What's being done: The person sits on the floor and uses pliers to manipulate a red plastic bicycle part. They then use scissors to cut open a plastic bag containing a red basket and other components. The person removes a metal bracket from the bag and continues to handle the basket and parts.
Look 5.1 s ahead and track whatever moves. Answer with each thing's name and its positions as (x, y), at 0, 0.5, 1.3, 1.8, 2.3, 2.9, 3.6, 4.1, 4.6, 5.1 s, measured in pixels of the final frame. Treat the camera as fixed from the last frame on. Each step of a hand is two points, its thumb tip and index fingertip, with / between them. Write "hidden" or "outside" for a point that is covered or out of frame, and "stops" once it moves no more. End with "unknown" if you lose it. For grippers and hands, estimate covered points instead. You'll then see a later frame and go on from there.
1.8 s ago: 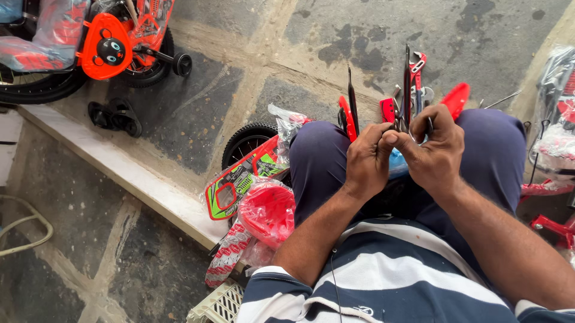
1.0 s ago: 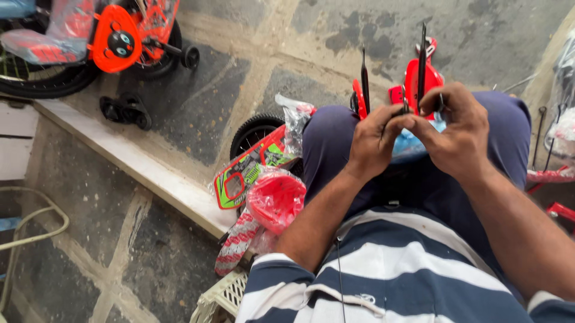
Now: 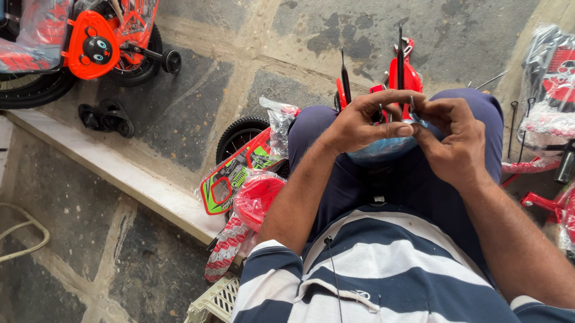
plastic-wrapped bicycle rear seat with red guards and black stays: (382, 144) (368, 138) (336, 101) (360, 119) (374, 128) (377, 131) (373, 128) (375, 131) (369, 124) (370, 134)
pink-handled pliers: hidden hidden (429, 169) (493, 106) (540, 169) (525, 170) (531, 182) (541, 188) (541, 170) (447, 159)
left hand: (409, 134)/(421, 99) (389, 111)/(394, 96) (388, 103)/(388, 85) (434, 135)/(424, 104) (463, 157)/(446, 130) (459, 165)/(448, 135) (460, 162)/(457, 134) (457, 170)/(456, 146) (446, 148)/(447, 120) (375, 93)/(372, 77)
right hand: (413, 125)/(428, 107) (477, 99)/(493, 88) (433, 171)/(445, 171) (490, 148)/(491, 146) (553, 208)/(554, 180) (540, 207)/(537, 173) (551, 224)/(553, 200) (560, 213)/outside (567, 214)/(568, 190) (449, 185)/(453, 172)

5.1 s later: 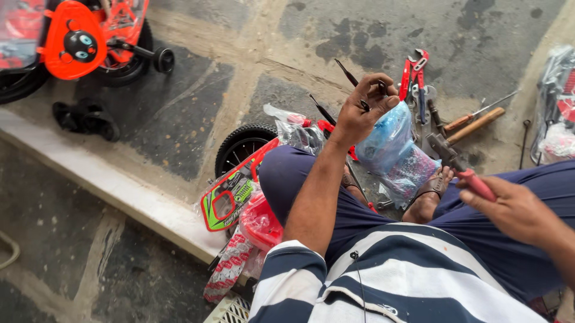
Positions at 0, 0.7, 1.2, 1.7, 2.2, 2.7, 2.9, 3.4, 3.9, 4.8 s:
plastic-wrapped bicycle rear seat with red guards and black stays: (388, 144) (398, 149) (406, 160) (399, 159) (392, 151) (377, 157) (373, 166) (382, 158) (390, 158) (391, 160)
pink-handled pliers: (460, 168) (462, 134) (456, 128) (455, 127) (456, 149) (433, 148) (431, 148) (458, 137) (457, 135) (462, 139)
left hand: (394, 101)/(391, 85) (422, 117)/(412, 98) (430, 122)/(419, 107) (429, 128)/(422, 106) (395, 114)/(398, 99) (406, 112)/(400, 100) (410, 117)/(405, 102) (412, 114)/(418, 105) (418, 113)/(424, 114) (426, 117)/(429, 112)
right hand: (464, 195)/(466, 181) (456, 164)/(461, 141) (451, 155)/(471, 148) (444, 157)/(455, 138) (450, 172)/(456, 150) (435, 179)/(440, 148) (437, 179)/(442, 149) (460, 166)/(471, 145) (458, 160)/(473, 136) (468, 155)/(490, 140)

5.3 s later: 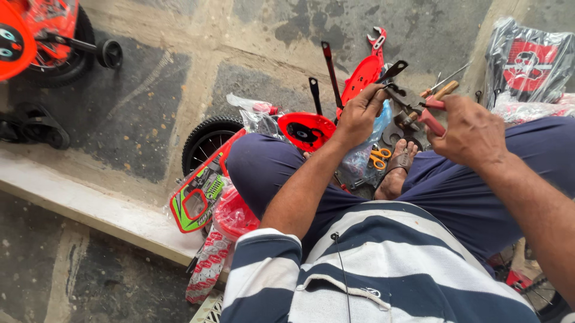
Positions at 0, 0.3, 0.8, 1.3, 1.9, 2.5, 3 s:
plastic-wrapped bicycle rear seat with red guards and black stays: (364, 144) (354, 128) (346, 145) (352, 162) (322, 167) (331, 173) (324, 107)
pink-handled pliers: (422, 109) (421, 119) (398, 131) stops
left hand: (384, 93)/(390, 93) (341, 73)/(351, 87) (303, 92)/(322, 102) (330, 128)/(322, 108) (358, 177)/(335, 163) (346, 136)/(335, 141) (202, 76)/(207, 79)
right hand: (428, 129)/(446, 107) (407, 127)/(416, 121) (397, 95)/(408, 85) (325, 135)/(341, 91) (323, 177)/(325, 146) (326, 170)/(323, 134) (397, 130)/(391, 111)

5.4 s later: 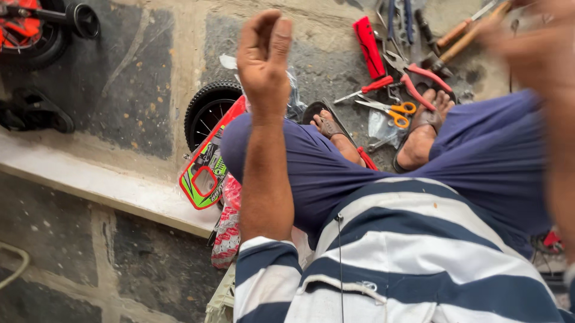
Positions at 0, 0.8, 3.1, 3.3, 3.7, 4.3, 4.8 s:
red basket in clear plastic wrap: (218, 242) (218, 242) (336, 38) (338, 19) outside stops
small clear bag of metal hardware: (385, 128) (385, 128) (385, 128) (383, 120) (379, 104) (370, 62) (347, 48)
left hand: (283, 26)/(278, 15) (164, 136)/(170, 125) (328, 41)/(310, 36) (327, 30)/(314, 26) (321, 28)/(312, 15) (351, 73)/(338, 38) (337, 56)/(339, 57)

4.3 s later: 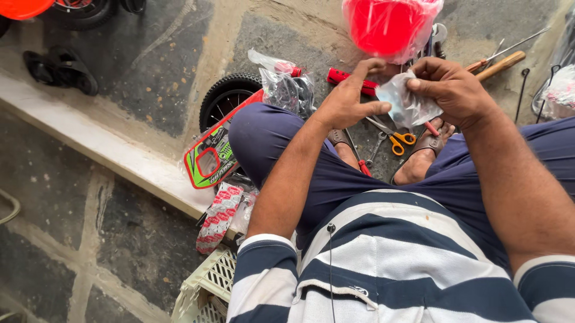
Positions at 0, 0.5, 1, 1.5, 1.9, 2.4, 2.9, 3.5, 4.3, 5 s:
small clear bag of metal hardware: (409, 100) (390, 83) (378, 91) (372, 76) (376, 67) (365, 58) (389, 57) (367, 76) (377, 80) (380, 74)
orange-handled scissors: (395, 137) (395, 137) (395, 137) (395, 137) (395, 137) (395, 137) (403, 141) (397, 140) (380, 138) (376, 123)
left hand: (386, 106)/(380, 71) (375, 87)/(374, 88) (372, 76)/(369, 76) (338, 53)/(345, 51) (341, 58)/(344, 51) (363, 62)/(355, 53) (371, 72)/(376, 44) (358, 95)/(357, 62) (351, 68)/(376, 64) (349, 44)/(369, 40)
right hand: (410, 81)/(406, 76) (419, 72)/(416, 61) (408, 66)/(406, 62) (400, 78)/(393, 78) (417, 69)/(411, 58) (408, 86)/(414, 74) (402, 141)/(401, 137) (389, 133)/(388, 127) (369, 108)/(358, 107) (403, 103)/(376, 107)

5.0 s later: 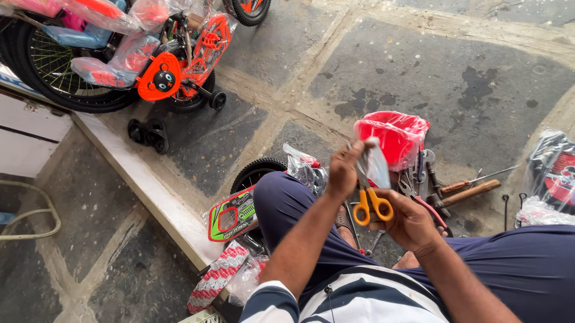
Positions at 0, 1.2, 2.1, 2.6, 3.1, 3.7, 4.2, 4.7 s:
small clear bag of metal hardware: (376, 165) (382, 136) (384, 158) (402, 172) (388, 181) (358, 182) (377, 209) (385, 218)
orange-handled scissors: (367, 195) (383, 200) (386, 195) (393, 191) (382, 197) (394, 213) (407, 249) (383, 235)
left hand: (359, 143)/(372, 145) (374, 138)/(380, 124) (380, 173)/(386, 139) (381, 199)/(391, 164) (373, 176)/(385, 168) (362, 177)/(368, 176) (381, 205)/(386, 196) (336, 212)/(344, 203)
right hand: (394, 194)/(374, 194) (379, 221)/(366, 203) (384, 210)/(366, 200) (388, 206)/(377, 197) (381, 215)/(370, 205) (387, 222)/(403, 221) (411, 245)/(413, 239) (387, 212)/(381, 205)

